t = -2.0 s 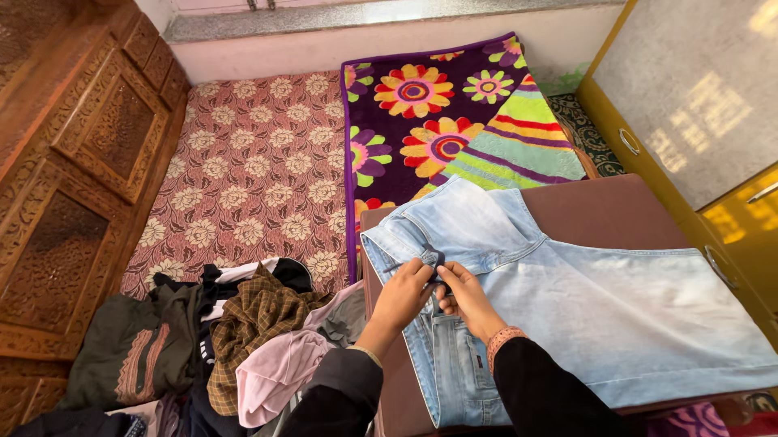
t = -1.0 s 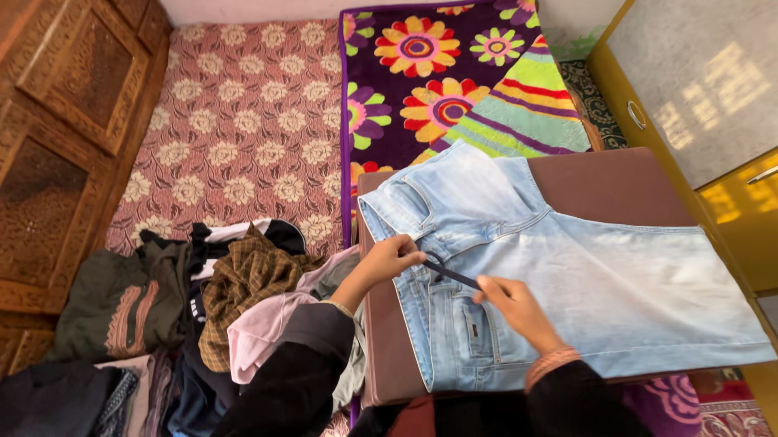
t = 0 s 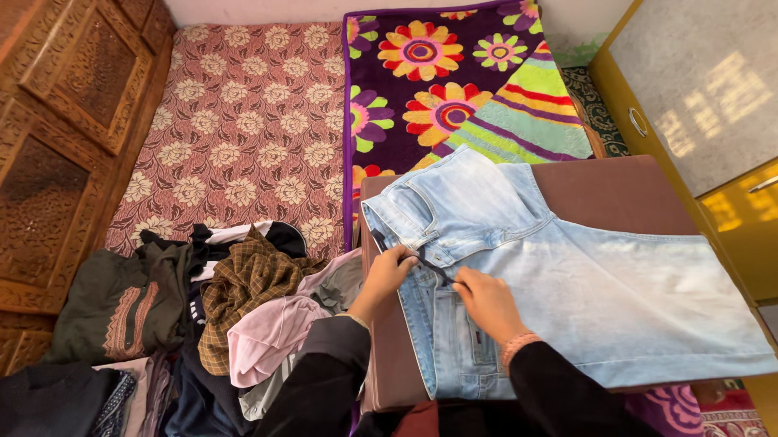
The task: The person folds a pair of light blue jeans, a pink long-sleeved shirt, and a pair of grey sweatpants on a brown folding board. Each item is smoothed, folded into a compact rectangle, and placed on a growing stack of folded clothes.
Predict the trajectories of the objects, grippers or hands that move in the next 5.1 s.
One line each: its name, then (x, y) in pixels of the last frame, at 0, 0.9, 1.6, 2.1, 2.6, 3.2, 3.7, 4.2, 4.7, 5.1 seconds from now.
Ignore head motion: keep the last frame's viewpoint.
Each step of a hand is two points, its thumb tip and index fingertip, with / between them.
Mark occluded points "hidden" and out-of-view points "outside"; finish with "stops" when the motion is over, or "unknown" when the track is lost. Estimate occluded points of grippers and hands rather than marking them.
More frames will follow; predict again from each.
light blue jeans: (553, 282) (545, 255) (546, 259) (547, 257) (568, 233) (568, 233) (532, 211) (557, 176) (600, 158) (608, 195)
left hand: (416, 259)/(413, 256) (422, 253)/(412, 249) (421, 262)/(412, 271) (400, 249)/(396, 244) (436, 203)/(422, 177) (490, 232)/(474, 204) (489, 233)/(475, 203) (491, 234)/(479, 202) (488, 234)/(480, 203) (494, 250)/(482, 207)
right hand: (453, 284)/(461, 284) (419, 239)/(416, 238) (432, 267)/(433, 253) (448, 266)/(453, 261) (477, 273)/(488, 244) (550, 192)/(556, 189) (516, 142)/(507, 151) (558, 118)/(547, 116) (694, 96)/(670, 86) (684, 158)/(693, 146)

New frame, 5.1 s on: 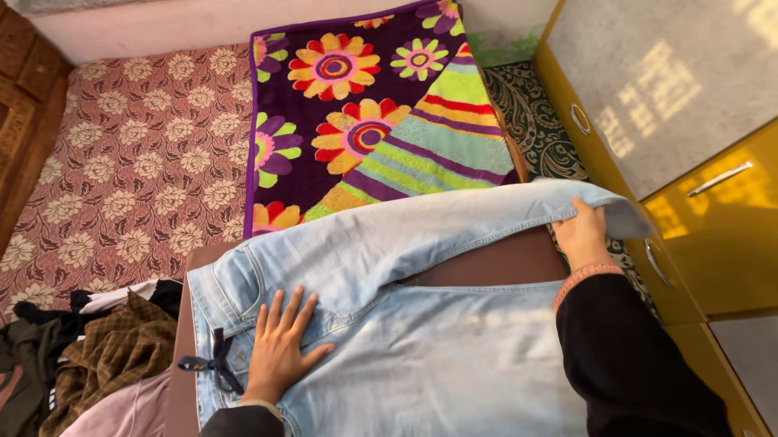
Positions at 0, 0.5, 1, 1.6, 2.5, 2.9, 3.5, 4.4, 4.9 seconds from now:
light blue jeans: (407, 303) (400, 332) (407, 356) (388, 355) (392, 393) (374, 410) outside outside outside
left hand: (331, 347)/(312, 296) (336, 375)/(313, 319) (318, 365)/(316, 351) (357, 358)/(332, 321) (318, 298)/(312, 270) (169, 313)/(148, 299) outside outside outside
right hand: (576, 199)/(587, 184) (575, 257)/(573, 250) (573, 298)/(574, 295) (483, 231)/(483, 214) (504, 282)/(505, 271) (536, 247)/(541, 230) outside outside outside

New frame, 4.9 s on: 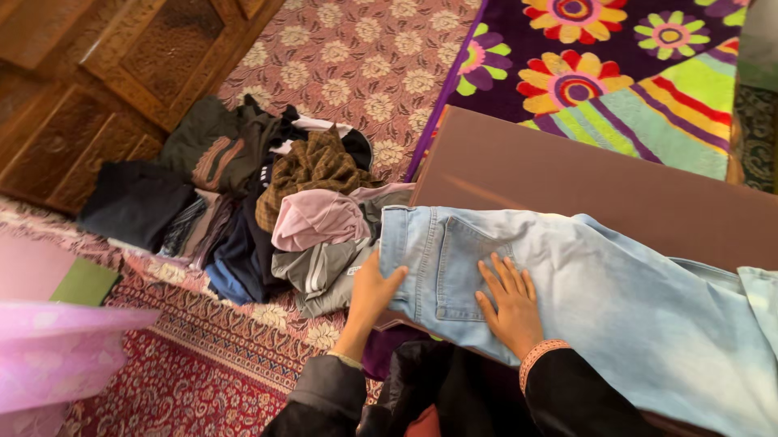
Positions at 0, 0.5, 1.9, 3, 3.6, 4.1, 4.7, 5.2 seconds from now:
light blue jeans: (577, 297) (631, 306) (656, 297) (617, 314) (599, 314) (591, 294) stops
left hand: (405, 274)/(390, 258) (536, 294)/(540, 249) outside outside outside (720, 274)/(727, 255) (700, 284)/(705, 247) outside
right hand: (480, 295)/(483, 263) (571, 283)/(580, 265) outside outside outside outside (726, 317)/(747, 281) (770, 393)/(729, 401)

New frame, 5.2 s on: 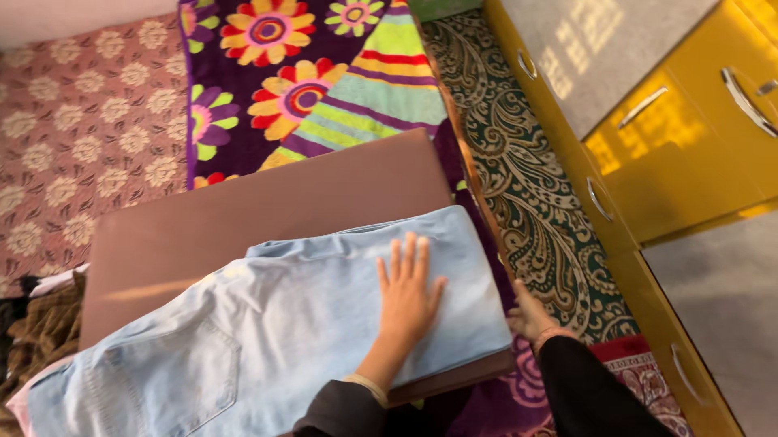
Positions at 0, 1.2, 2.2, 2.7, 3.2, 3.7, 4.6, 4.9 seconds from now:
light blue jeans: (298, 328) (348, 315) (275, 360) (261, 366) (264, 352) (244, 351) (260, 351) (262, 351)
left hand: (441, 280)/(421, 241) (485, 281)/(477, 244) (273, 375)/(263, 347) (220, 413)/(212, 391) (187, 418)/(162, 395) (217, 361)/(173, 333) (201, 372)/(147, 356) (180, 371)/(185, 357)
right hand: (515, 276)/(510, 295) (592, 254)/(574, 248) (373, 391)/(374, 345) (368, 375)/(371, 343) (315, 370)/(317, 342) (252, 240)/(268, 240) (305, 338)/(311, 302) (301, 352)/(314, 314)

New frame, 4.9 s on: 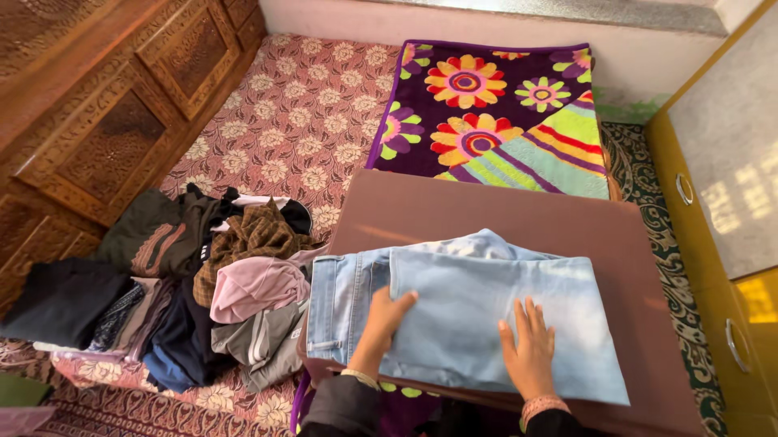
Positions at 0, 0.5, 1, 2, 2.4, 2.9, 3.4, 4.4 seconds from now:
light blue jeans: (462, 313) (441, 311) (439, 315) (386, 291) (375, 285) (375, 306) (376, 306) (439, 307)
left hand: (415, 295)/(410, 288) (341, 304)/(305, 283) (355, 314)/(326, 286) (404, 301)/(418, 285) (379, 327)/(392, 311) (318, 335)/(271, 340) (322, 329)/(305, 332) (419, 372)/(424, 355)
right hand: (501, 328)/(517, 303) (463, 330)/(477, 302) (451, 309)/(454, 286) (380, 289)/(386, 255) (314, 313)/(325, 281) (434, 304)/(431, 293) (439, 311)/(433, 301) (554, 338)/(537, 328)

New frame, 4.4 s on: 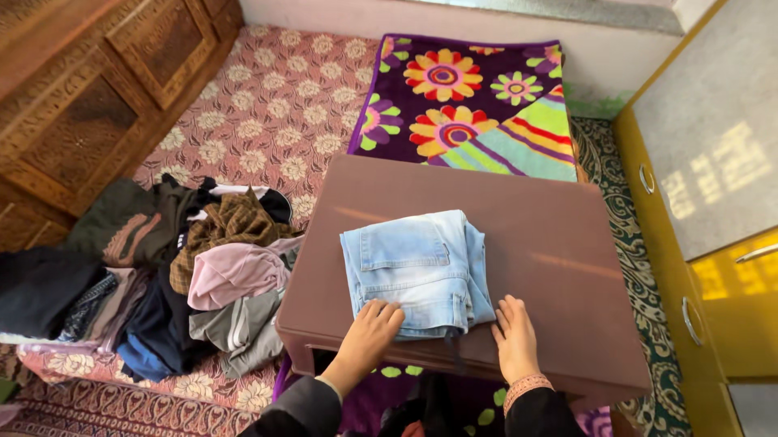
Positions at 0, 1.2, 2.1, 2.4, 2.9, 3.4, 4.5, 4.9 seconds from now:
light blue jeans: (416, 273) (419, 272) (370, 273) (227, 324) outside outside outside outside
left hand: (396, 331)/(400, 315) (389, 311)/(366, 312) (338, 313)/(313, 300) (190, 387)/(147, 380) outside outside outside (20, 274)/(19, 253)
right hand: (522, 298)/(508, 293) (455, 310)/(454, 302) (415, 283)/(412, 270) (280, 318)/(282, 302) (48, 416)/(66, 396) outside/(36, 323) outside/(26, 287) (150, 288)/(168, 292)

